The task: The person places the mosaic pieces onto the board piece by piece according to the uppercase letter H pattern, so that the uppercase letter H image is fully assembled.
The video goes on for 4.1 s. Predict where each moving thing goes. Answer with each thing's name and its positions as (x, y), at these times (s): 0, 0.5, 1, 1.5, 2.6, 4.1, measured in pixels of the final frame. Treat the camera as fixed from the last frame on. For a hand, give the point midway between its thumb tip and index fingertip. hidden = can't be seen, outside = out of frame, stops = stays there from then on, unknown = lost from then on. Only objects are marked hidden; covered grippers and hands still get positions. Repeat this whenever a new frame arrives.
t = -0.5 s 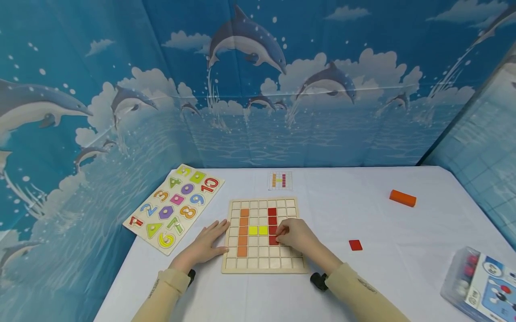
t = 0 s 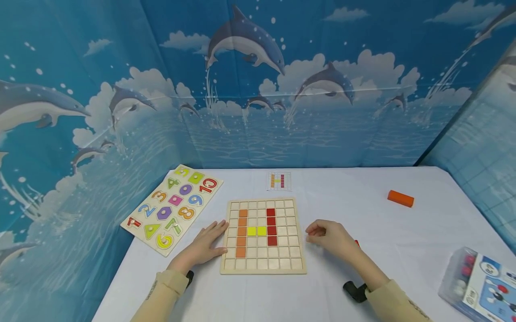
red square mosaic tile: (356, 242) (355, 244) (354, 245) (354, 245) (355, 245) (276, 246)
right hand: (315, 237) (351, 238) (363, 239) (361, 240) (361, 248) (283, 245)

